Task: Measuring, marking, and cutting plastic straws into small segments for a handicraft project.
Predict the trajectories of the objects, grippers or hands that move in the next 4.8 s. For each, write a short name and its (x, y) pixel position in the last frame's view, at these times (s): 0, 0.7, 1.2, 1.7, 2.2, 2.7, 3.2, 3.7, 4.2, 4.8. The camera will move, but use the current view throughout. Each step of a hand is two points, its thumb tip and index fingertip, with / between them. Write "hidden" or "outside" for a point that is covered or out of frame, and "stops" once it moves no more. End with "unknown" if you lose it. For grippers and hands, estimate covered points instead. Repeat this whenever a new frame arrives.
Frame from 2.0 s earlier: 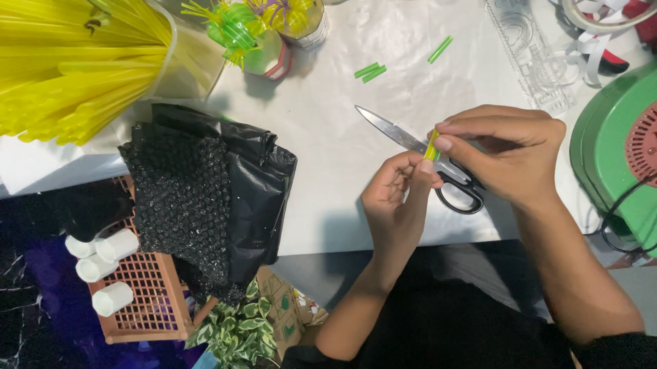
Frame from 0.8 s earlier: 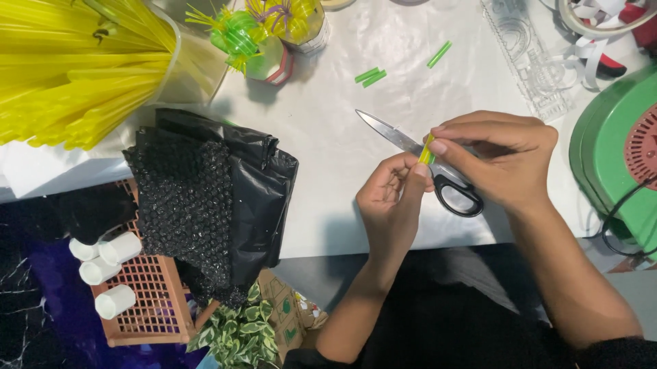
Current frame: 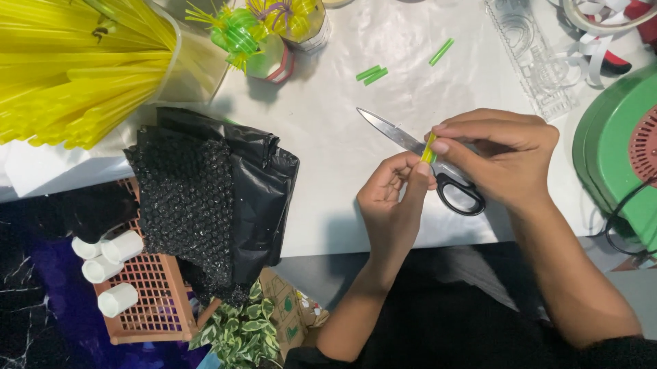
black-handled scissors: (440, 165) (440, 165) (440, 165) (439, 172) (500, 199) (460, 222) (439, 224) (438, 215) (433, 208) (420, 189)
long yellow straw: (429, 151) (427, 142) (378, 148) (361, 156) (360, 164) (360, 168) (374, 183) (293, 196) (292, 194) (287, 193)
short green straw segment: (433, 157) (450, 130) (475, 80) stops
left hand: (423, 167)/(426, 165) (413, 160)/(418, 158) (402, 138)/(405, 145) (387, 144)/(389, 152) (386, 156)/(393, 164) (389, 156)/(395, 167) (408, 178)/(411, 181) (412, 177)/(413, 186) (411, 173)/(411, 184) (398, 151)/(403, 164)
right hand: (431, 142)/(439, 130) (450, 118)/(455, 111) (477, 159)/(482, 142) (463, 209)/(486, 190) (488, 272)/(492, 211) (468, 304)/(452, 235) (448, 302)/(432, 233) (446, 292)/(433, 221) (439, 268)/(430, 219) (428, 239)/(420, 207)

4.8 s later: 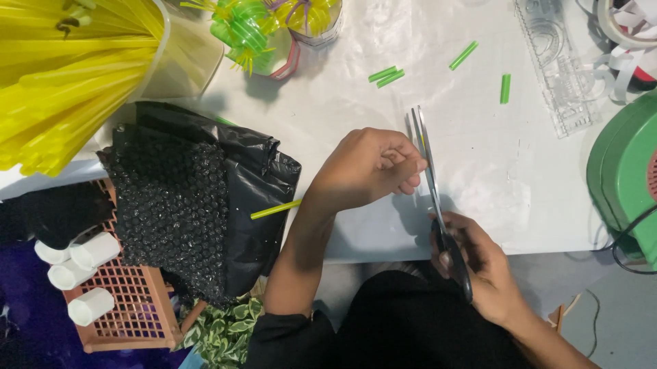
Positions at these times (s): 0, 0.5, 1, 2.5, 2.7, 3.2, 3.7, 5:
black-handled scissors: (436, 203) (439, 204) (461, 208) (415, 202) (408, 208) (408, 208) (408, 208) (426, 204)
long yellow straw: (293, 205) (291, 203) (289, 204) (481, 158) (505, 168) hidden hidden hidden
short yellow straw segment: hidden hidden hidden (435, 144) (435, 144) (435, 144) (435, 144) (381, 148)
left hand: (419, 164)/(421, 176) (423, 168)/(418, 180) (410, 168)/(418, 175) (624, 240)/(650, 232) (616, 250)/(635, 222) (443, 225)/(443, 209) (416, 208)/(408, 194) (377, 154)/(379, 130)
right hand: (442, 255)/(431, 219) (449, 265)/(436, 221) (502, 270)/(441, 219) (466, 182)/(474, 165) (497, 184)/(496, 136) unknown

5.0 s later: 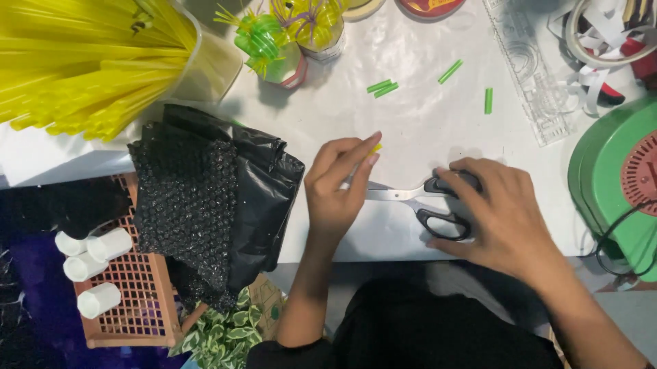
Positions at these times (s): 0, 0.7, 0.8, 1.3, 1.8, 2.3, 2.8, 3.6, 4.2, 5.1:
black-handled scissors: (413, 196) (507, 172) (510, 165) (509, 155) (493, 97) stops
short yellow straw segment: (376, 149) (361, 145) (382, 130) (427, 126) (450, 151) (445, 142) (443, 145) (435, 145) (434, 136) (434, 135)
left hand: (372, 155)/(374, 133) (363, 144)/(361, 134) (381, 133)/(383, 117) (427, 135)/(424, 120) (446, 159)/(446, 155) (439, 146)/(442, 141) (433, 148)/(438, 150) (426, 144)/(437, 140) (429, 139)/(438, 133) (429, 136)/(432, 139)
right hand: (430, 239)/(439, 171) (490, 213)/(536, 181) (496, 205)/(543, 179) (486, 196)/(547, 165) (453, 166)/(464, 148) (456, 141)/(454, 139) (452, 146)/(445, 137) (437, 131)/(450, 137) (456, 153)/(439, 145) (444, 131)/(444, 134)

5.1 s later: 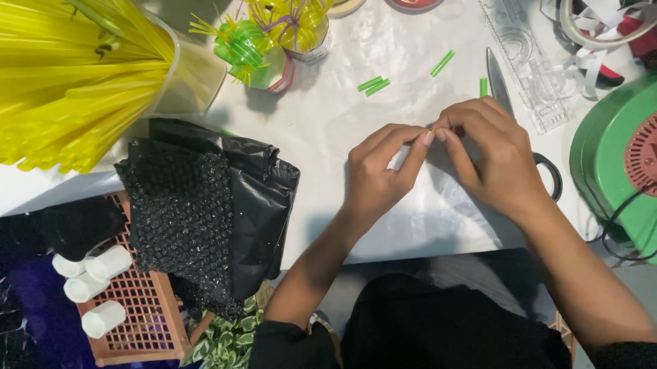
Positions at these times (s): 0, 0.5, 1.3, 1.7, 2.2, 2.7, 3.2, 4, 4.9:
short yellow straw segment: (432, 132) (428, 129) (441, 146) (440, 144) hidden hidden hidden (442, 148) (442, 144)
left hand: (427, 134)/(430, 137) (422, 125)/(425, 140) (430, 143)/(438, 150) (429, 142)/(438, 149) (434, 145)/(440, 152) (432, 146)/(439, 153) (433, 145)/(436, 152) (433, 143)/(436, 151) (431, 142)/(438, 147)
right hand: (442, 128)/(442, 130) (436, 123)/(439, 126) (443, 136)/(453, 147) (442, 145)/(449, 147) (446, 144)/(455, 152) (442, 143)/(456, 154) (441, 143)/(452, 153) (443, 143)/(450, 152) (446, 139)/(449, 154)

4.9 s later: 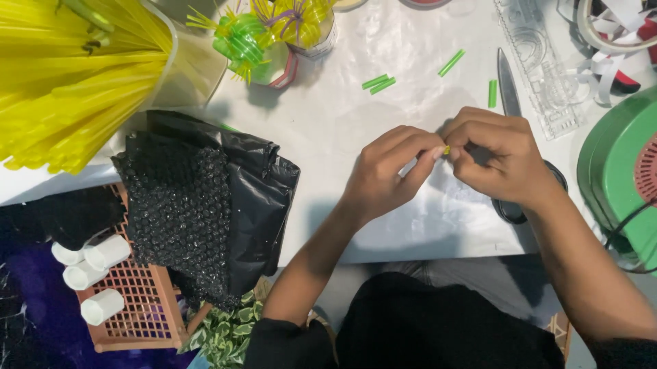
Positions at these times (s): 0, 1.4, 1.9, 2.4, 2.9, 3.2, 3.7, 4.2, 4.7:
short yellow straw segment: (447, 151) (415, 89) stops
slit green straw segment: (452, 63) (445, 82) (446, 92) (437, 99) (443, 106) (444, 109) (439, 91) (426, 91) (438, 92)
left hand: (435, 147)/(442, 152) (387, 98)/(393, 89) (436, 96)/(437, 96) (433, 102)/(433, 92) (433, 111)/(433, 119) (433, 110)/(434, 119) (430, 103)/(435, 90) (415, 95)/(423, 91) (429, 95)/(429, 101)
right hand: (450, 144)/(453, 158) (462, 84)/(446, 70) (448, 103)/(452, 83) (447, 106)/(446, 90) (446, 113)/(442, 103) (443, 104)/(452, 108) (442, 91)/(448, 91) (449, 100)/(433, 97) (444, 91)/(445, 92)

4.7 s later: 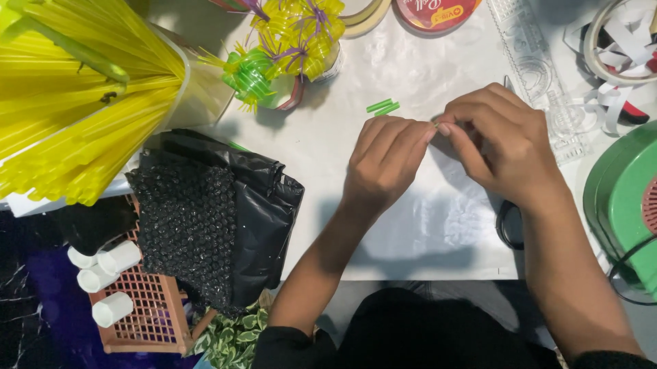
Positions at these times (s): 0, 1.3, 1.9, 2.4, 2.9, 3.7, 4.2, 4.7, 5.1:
left hand: (426, 127)/(427, 132) (416, 130)/(425, 136) (421, 136)/(431, 133) (417, 130)/(426, 135) (423, 137)/(429, 140) (420, 129)/(424, 135) (426, 132)/(429, 139) (434, 132)/(440, 124) (433, 127)/(431, 126)
right hand: (442, 121)/(444, 122) (442, 123)/(445, 128) (443, 119)/(451, 125) (434, 121)/(440, 127) (430, 122)/(437, 130) (437, 127)/(441, 131) (457, 116)/(459, 123) (487, 122)/(501, 113) (490, 124)/(494, 115)

